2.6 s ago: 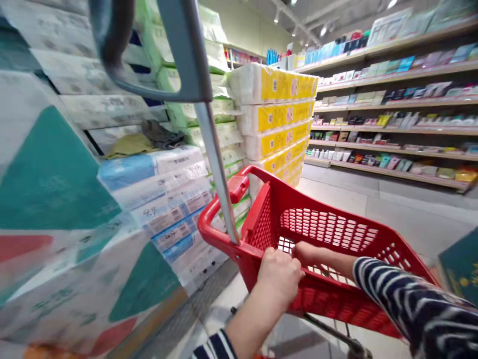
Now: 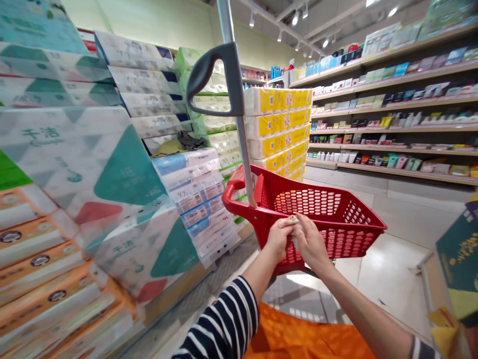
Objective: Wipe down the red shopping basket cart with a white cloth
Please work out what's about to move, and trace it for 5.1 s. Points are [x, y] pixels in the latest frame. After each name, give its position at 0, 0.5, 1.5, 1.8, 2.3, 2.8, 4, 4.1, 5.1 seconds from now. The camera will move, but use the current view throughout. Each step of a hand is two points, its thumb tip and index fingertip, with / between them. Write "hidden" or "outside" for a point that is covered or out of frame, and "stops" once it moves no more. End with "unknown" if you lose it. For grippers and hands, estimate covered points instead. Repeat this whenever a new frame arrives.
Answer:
white cloth: [294, 223] [270, 216] [331, 219] [312, 217] [355, 223] [263, 210] [275, 221] [277, 223] [300, 219]
left hand: [295, 229]/[291, 223] [258, 214]/[254, 200] [254, 205]/[251, 196] [253, 203]/[249, 194] [253, 203]/[249, 195] [249, 205]/[252, 193] [250, 206]/[256, 192] stops
right hand: [297, 227]/[293, 215] [280, 218]/[272, 206] [342, 221]/[335, 211] [323, 216]/[319, 210] [362, 224]/[356, 217] [268, 214]/[260, 212] [280, 226]/[269, 221] [283, 230]/[272, 225] [308, 224]/[296, 213]

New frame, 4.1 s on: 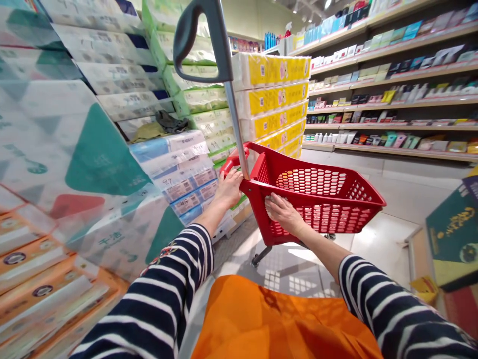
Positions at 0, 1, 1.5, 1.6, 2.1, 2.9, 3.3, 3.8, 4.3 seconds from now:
red shopping basket cart: [302, 197] [298, 197] [298, 197] [300, 198] [301, 195] [286, 191] [281, 191] [285, 191] [298, 189]
white cloth: [269, 206] [293, 201] [325, 200] [314, 201] [281, 191] [291, 184] [303, 173] [296, 167] [346, 173]
left hand: [239, 190]/[246, 175] [242, 190]/[247, 176] [248, 187]/[247, 179] [250, 186]/[247, 181] [269, 192]/[263, 187] [277, 199]/[278, 177] [287, 199]/[287, 172] [273, 194]/[270, 169] [293, 192]/[293, 167]
right hand: [275, 213]/[264, 209] [301, 206]/[288, 195] [332, 204]/[322, 191] [323, 204]/[313, 190] [290, 191]/[282, 181] [297, 189]/[291, 173] [305, 186]/[297, 171] [296, 183]/[285, 171] [347, 166]/[343, 165]

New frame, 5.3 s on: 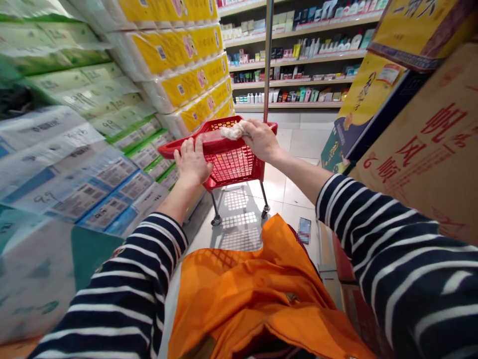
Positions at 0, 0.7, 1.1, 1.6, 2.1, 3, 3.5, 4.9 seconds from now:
red shopping basket cart: [228, 155] [226, 156] [226, 151] [225, 151] [227, 156] [223, 164] [216, 172] [251, 175]
white cloth: [232, 132] [227, 138] [214, 139] [208, 139] [215, 141] [214, 149] [222, 155] [249, 140]
left hand: [214, 163]/[199, 137] [208, 164]/[201, 139] [212, 166]/[205, 141] [201, 167]/[195, 145] [206, 170]/[199, 147] [197, 177]/[193, 154] [191, 181]/[185, 159] unknown
right hand: [242, 135]/[240, 128] [236, 143]/[229, 138] [214, 149]/[211, 141] [211, 144]/[207, 141] [219, 149]/[216, 139] [220, 154]/[211, 146] [229, 154]/[222, 145] [250, 142]/[246, 137]

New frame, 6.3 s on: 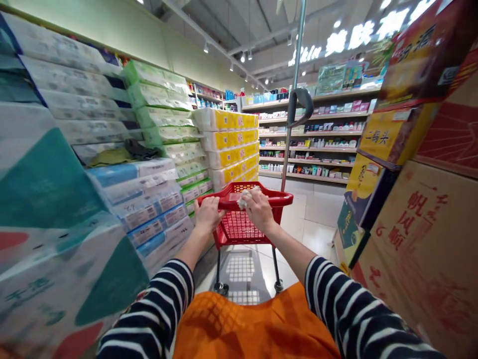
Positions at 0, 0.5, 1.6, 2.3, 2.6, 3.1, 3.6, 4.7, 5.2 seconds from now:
red shopping basket cart: [243, 212] [251, 215] [249, 214] [258, 215] [262, 215] [256, 211] [253, 214] [254, 218] [250, 219]
white cloth: [243, 200] [260, 201] [258, 199] [273, 195] [267, 200] [288, 195] [277, 205] [292, 206] [282, 207]
left hand: [226, 206]/[220, 199] [244, 208]/[235, 202] [232, 208]/[227, 200] [252, 210]/[243, 208] [256, 212]/[250, 205] [285, 213]/[274, 206] [273, 214]/[268, 203] [281, 225]/[277, 207] [265, 229]/[265, 210]
right hand: [247, 204]/[241, 197] [264, 202]/[257, 195] [262, 202]/[254, 195] [275, 197]/[267, 192] [271, 204]/[263, 199] [292, 198]/[283, 193] [285, 209]/[275, 203] [295, 208]/[288, 203] [283, 210]/[277, 206]

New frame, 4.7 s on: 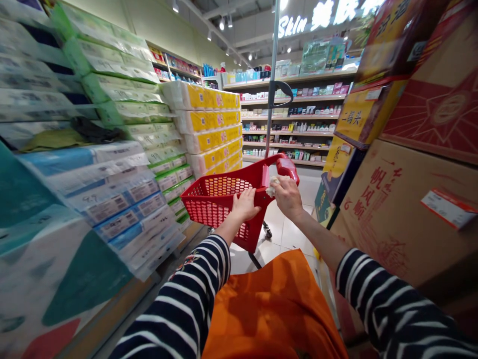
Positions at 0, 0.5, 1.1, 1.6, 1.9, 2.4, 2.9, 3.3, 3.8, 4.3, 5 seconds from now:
red shopping basket cart: [235, 201] [231, 203] [227, 203] [223, 202] [223, 202] [222, 202] [220, 200] [219, 197] stops
white cloth: [271, 187] [261, 189] [243, 193] [226, 196] [241, 188] [224, 194] [247, 187] [245, 212] [243, 206] [247, 189] [245, 188]
left hand: [260, 207]/[257, 189] [246, 211]/[246, 192] [230, 213]/[229, 195] [212, 216]/[213, 199] unknown
right hand: [273, 189]/[267, 185] [262, 192]/[257, 188] [246, 192]/[243, 188] [229, 197]/[226, 194] [244, 191]/[239, 187] [227, 197]/[223, 194] [252, 190]/[244, 187] [248, 217]/[242, 218] [248, 206]/[242, 204] [251, 191]/[243, 189] [251, 190]/[240, 188]

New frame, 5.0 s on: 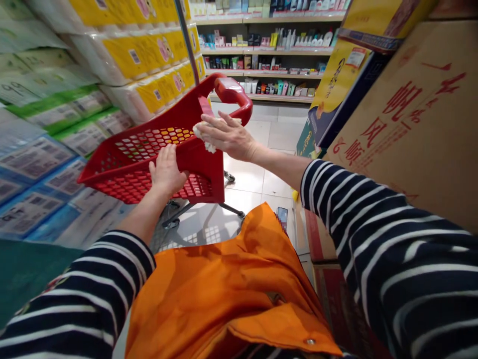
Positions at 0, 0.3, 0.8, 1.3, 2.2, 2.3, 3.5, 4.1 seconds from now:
white cloth: [205, 138] [220, 164] [209, 155] [196, 144] [212, 173] [213, 171] [209, 171] [202, 161]
right hand: [215, 141]/[197, 139] [213, 176]/[204, 174] [211, 163]/[196, 161] [203, 150]/[184, 145] [202, 183]/[191, 180] [200, 180]/[187, 175] [207, 177]/[196, 172] [205, 172]/[193, 166]

